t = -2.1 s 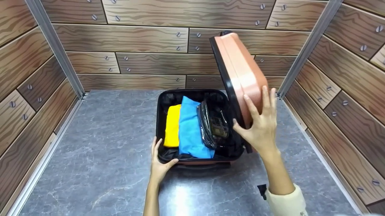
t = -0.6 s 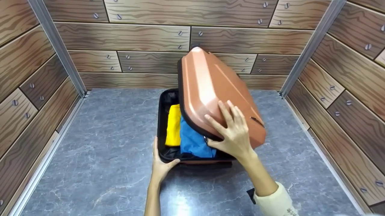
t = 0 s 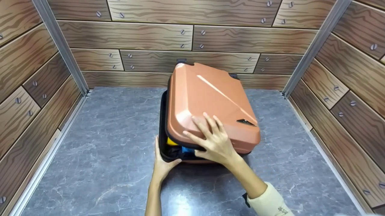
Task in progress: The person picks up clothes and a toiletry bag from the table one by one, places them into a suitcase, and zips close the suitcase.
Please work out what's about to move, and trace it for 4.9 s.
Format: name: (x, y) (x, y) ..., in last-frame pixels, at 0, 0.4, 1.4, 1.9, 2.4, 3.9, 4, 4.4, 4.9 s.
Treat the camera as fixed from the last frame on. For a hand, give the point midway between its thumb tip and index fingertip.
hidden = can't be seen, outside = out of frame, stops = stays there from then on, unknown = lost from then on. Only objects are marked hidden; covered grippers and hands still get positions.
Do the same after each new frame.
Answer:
left hand: (175, 149) (175, 149) (175, 149) (174, 150) (193, 146) (222, 149) (224, 149) (236, 147) (237, 146)
right hand: (195, 143) (187, 152) (183, 156) (203, 144) (256, 133) (253, 150) stops

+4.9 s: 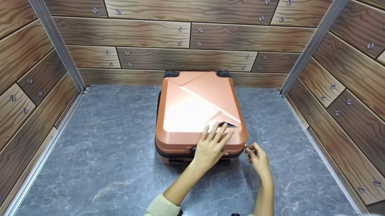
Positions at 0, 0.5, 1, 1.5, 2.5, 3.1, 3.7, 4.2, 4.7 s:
left hand: (234, 144) (234, 144) (234, 144) (225, 145) (194, 142) (194, 142) unknown
right hand: (250, 151) (250, 154) (246, 161) (244, 161) (245, 160) (244, 163) (241, 164) stops

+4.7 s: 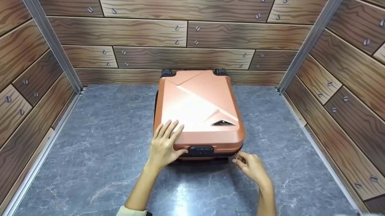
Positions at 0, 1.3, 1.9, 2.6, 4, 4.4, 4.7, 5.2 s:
right hand: (239, 162) (229, 162) (246, 139) (226, 127) (225, 128) (222, 136) stops

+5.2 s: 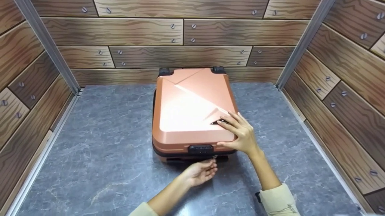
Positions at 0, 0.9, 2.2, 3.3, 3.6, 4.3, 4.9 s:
left hand: (219, 162) (203, 163) (177, 164) (164, 162) (163, 162) (165, 163) (173, 127)

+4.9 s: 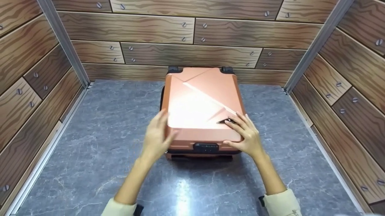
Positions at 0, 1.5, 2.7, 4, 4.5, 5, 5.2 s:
left hand: (180, 124) (213, 128) (193, 105) (178, 99) (179, 102) (187, 117) (190, 121)
right hand: (230, 134) (249, 116) (211, 137) (208, 141) (218, 141) (242, 132) (247, 129)

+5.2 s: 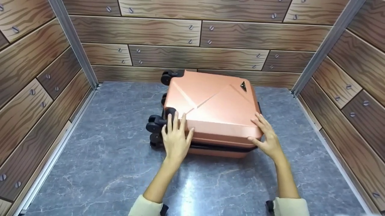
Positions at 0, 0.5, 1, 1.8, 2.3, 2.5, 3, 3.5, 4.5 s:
left hand: (195, 123) (201, 123) (203, 122) (205, 121) (205, 121) (205, 121) (213, 121) (248, 124) (249, 122)
right hand: (253, 132) (246, 132) (247, 127) (265, 124) (266, 137) (266, 138) (264, 141) stops

